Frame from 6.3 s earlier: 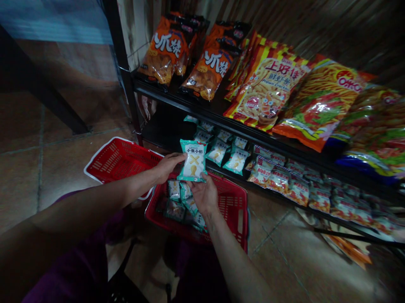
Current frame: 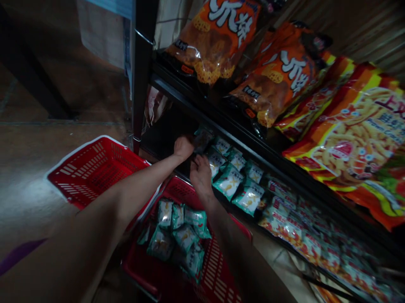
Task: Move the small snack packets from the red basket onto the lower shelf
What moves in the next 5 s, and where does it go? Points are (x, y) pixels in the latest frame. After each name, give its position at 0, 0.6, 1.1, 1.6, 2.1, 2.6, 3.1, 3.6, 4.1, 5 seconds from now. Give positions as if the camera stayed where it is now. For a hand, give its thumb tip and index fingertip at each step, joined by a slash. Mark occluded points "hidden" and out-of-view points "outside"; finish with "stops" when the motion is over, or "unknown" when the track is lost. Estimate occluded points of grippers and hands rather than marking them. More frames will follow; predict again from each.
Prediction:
small teal and white snack packet: (185, 237) (185, 237) (186, 240) (192, 209) (204, 219) (197, 215) (197, 206) (201, 210) (200, 225) (195, 204)
right hand: (193, 163)/(192, 154) (198, 237)/(193, 239) (196, 232)/(192, 226) (233, 229)/(223, 220) (240, 227)/(236, 218) (243, 225)/(234, 217) (238, 229)/(233, 221) (243, 226)/(241, 219) (239, 224)/(235, 208) (229, 249)/(218, 225)

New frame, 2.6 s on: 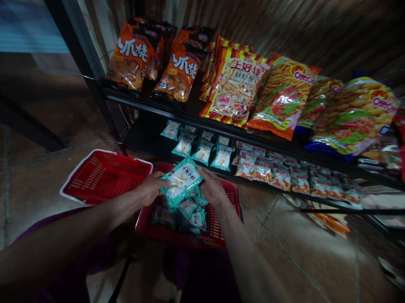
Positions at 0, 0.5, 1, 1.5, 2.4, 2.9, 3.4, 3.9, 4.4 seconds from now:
small teal and white snack packet: (182, 181) (180, 175) (183, 176) (185, 187) (177, 174) (172, 166) (174, 169) stops
left hand: (174, 182)/(169, 177) (169, 169)/(167, 166) (171, 176)/(169, 171) (183, 189)/(182, 185) (166, 161)/(167, 160) (160, 157)/(159, 156) (161, 159)/(160, 159) (162, 151)/(162, 153) (158, 154)/(156, 153)
right hand: (198, 168)/(197, 168) (197, 172)/(197, 171) (200, 170)/(202, 168) (197, 169)/(199, 164) (186, 181)/(184, 174) (185, 183)/(184, 178) (185, 183)/(188, 184) (184, 186)/(184, 184) (185, 181)/(184, 177)

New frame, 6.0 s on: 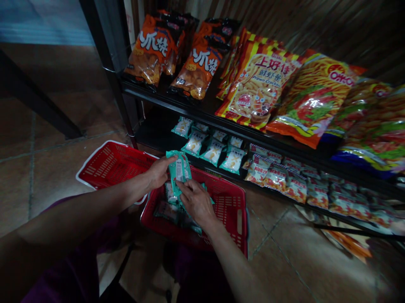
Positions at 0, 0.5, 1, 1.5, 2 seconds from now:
small teal and white snack packet: (179, 173) (179, 172) (181, 171) (186, 177) (186, 175)
left hand: (178, 157)/(181, 157) (172, 155)/(177, 154) (174, 153)/(180, 154) (183, 170)/(189, 163) (183, 172)/(188, 161)
right hand: (184, 192)/(176, 182) (179, 195)/(175, 179) (199, 176)/(200, 170) stops

